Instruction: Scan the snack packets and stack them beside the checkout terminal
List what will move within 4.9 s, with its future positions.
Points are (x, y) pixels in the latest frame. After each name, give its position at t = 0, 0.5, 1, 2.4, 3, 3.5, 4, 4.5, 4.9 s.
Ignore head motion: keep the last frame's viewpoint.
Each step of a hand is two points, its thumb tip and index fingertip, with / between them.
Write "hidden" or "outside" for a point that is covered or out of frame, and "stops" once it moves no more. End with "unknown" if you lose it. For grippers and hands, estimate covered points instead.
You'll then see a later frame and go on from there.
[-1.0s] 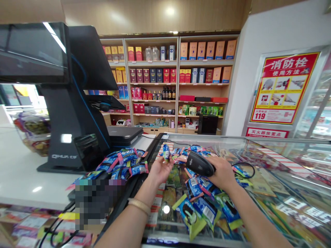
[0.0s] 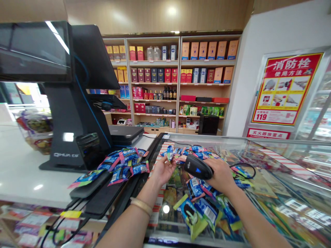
black handheld barcode scanner: (198, 167) (200, 167) (201, 166) (205, 155) (204, 158) (199, 166) stops
blue snack packet with green ends: (170, 154) (154, 145) (129, 146) hidden hidden hidden hidden hidden hidden
blue snack packet with pink ends: hidden (166, 155) (166, 155) (165, 154) (160, 155) (171, 159) (175, 157) (175, 157) (145, 151)
left hand: (168, 156)/(170, 155) (153, 149)/(151, 147) (136, 147)/(135, 146) (164, 168)/(169, 160) (157, 150)/(156, 150) (169, 153)/(174, 151) (173, 154)/(173, 152) (174, 155)/(174, 153) (150, 152)/(150, 148)
right hand: (204, 172)/(200, 166) (206, 172)/(201, 165) (206, 171)/(203, 163) (213, 159)/(210, 152) (212, 164)/(207, 154) (205, 171)/(201, 165) stops

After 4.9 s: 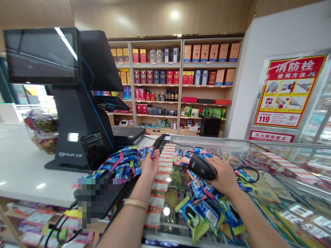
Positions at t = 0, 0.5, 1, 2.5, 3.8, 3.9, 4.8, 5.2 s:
blue snack packet with pink ends: (197, 189) (197, 189) (197, 189) (175, 157) hidden hidden hidden hidden
blue snack packet with green ends: (192, 218) (192, 218) (192, 218) (192, 218) (192, 217) (191, 217) (167, 158) (171, 164)
left hand: (152, 153)/(153, 149) (148, 157)/(154, 151) (195, 194)/(194, 182) (175, 156)/(173, 154) (187, 203)/(187, 201) (187, 200)/(186, 201) (174, 165)/(172, 160) (174, 168)/(174, 165)

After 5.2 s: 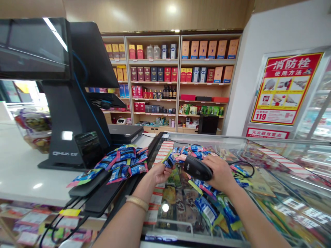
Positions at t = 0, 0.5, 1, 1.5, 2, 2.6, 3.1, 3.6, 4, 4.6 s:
black handheld barcode scanner: (198, 169) (198, 169) (201, 167) (201, 167) (201, 167) (207, 160) (207, 159) (208, 159) (203, 163) (204, 163)
blue snack packet with green ends: (169, 161) (170, 163) (156, 154) (142, 146) (135, 149) (137, 149) (137, 149) (137, 149) (137, 149) hidden
blue snack packet with green ends: (208, 211) (208, 211) (208, 211) (208, 211) (208, 211) (208, 211) (205, 208) (175, 155) (173, 153) (149, 146)
right hand: (204, 171)/(200, 167) (203, 171)/(200, 169) (206, 170)/(201, 166) (207, 171)/(201, 166) (206, 170)/(201, 165) (210, 165)/(208, 160) (211, 164)/(209, 160) (211, 163)/(209, 161) (206, 168)/(205, 164) (206, 169)/(205, 162)

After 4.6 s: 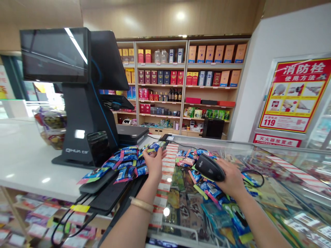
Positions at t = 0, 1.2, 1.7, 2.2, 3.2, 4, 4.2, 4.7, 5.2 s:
blue snack packet with green ends: (205, 187) (206, 188) (182, 156) (182, 153) hidden hidden hidden (156, 180) (156, 180)
left hand: (160, 147)/(150, 147) (197, 188)/(196, 189) (175, 154)/(173, 157) (173, 152)/(171, 156) unknown
right hand: (212, 174)/(211, 167) (218, 169)/(216, 166) (217, 169)/(216, 166) (216, 173)/(211, 167) stops

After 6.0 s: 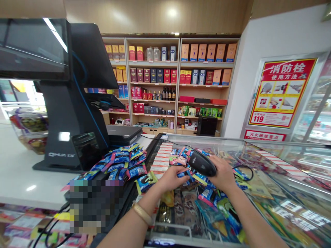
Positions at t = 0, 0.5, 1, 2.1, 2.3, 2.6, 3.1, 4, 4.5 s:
black handheld barcode scanner: (202, 163) (201, 164) (199, 166) (205, 162) (208, 160) (208, 158) (208, 160) (197, 171) (209, 160)
blue snack packet with pink ends: (183, 173) (170, 158) (172, 156) (154, 167) (150, 169) (150, 169) (150, 169) (150, 169) hidden
blue snack packet with pink ends: hidden hidden hidden hidden hidden (191, 168) (184, 168) (174, 164) (153, 171)
left hand: (189, 178)/(190, 179) (168, 155)/(167, 154) (171, 156)/(167, 156) (161, 162)/(161, 163) (178, 167)/(182, 160) (192, 178)/(195, 163) (179, 160)/(181, 160) (168, 156)/(171, 157) (146, 158)/(150, 153)
right hand: (209, 170)/(204, 163) (207, 170)/(203, 165) (203, 171)/(201, 168) (209, 167)/(207, 162) (211, 165)/(210, 162) (211, 164)/(211, 161) (212, 165)/(211, 162) (205, 175)/(203, 175) (214, 167)/(210, 162)

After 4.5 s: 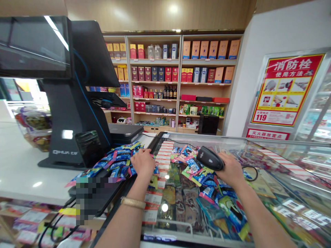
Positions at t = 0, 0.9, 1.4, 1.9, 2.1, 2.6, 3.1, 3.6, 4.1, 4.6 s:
black handheld barcode scanner: (210, 158) (209, 158) (206, 162) (197, 168) (197, 168) (205, 162) (211, 157) (212, 155) (212, 155) (205, 161)
blue snack packet with pink ends: (193, 166) (193, 166) (173, 153) (170, 152) (169, 152) (139, 151) (141, 154) (143, 157) stops
blue snack packet with green ends: hidden hidden hidden hidden hidden hidden (201, 176) (202, 176) (194, 172) (164, 151)
left hand: (147, 156)/(151, 151) (189, 171)/(193, 160) (168, 152)/(170, 147) (165, 152)/(168, 145) (164, 152)/(168, 145) (151, 154)/(141, 146) (161, 153)/(154, 139) (203, 190)/(212, 182) (196, 178)/(199, 171) (169, 155)/(163, 149)
right hand: (215, 165)/(212, 161) (214, 164)/(213, 162) (211, 168)/(207, 165) (204, 173)/(202, 171) (205, 172)/(202, 170) (210, 168)/(206, 164) (215, 163)/(213, 159) (218, 163)/(215, 158) (217, 163)/(215, 158) (209, 167)/(206, 163)

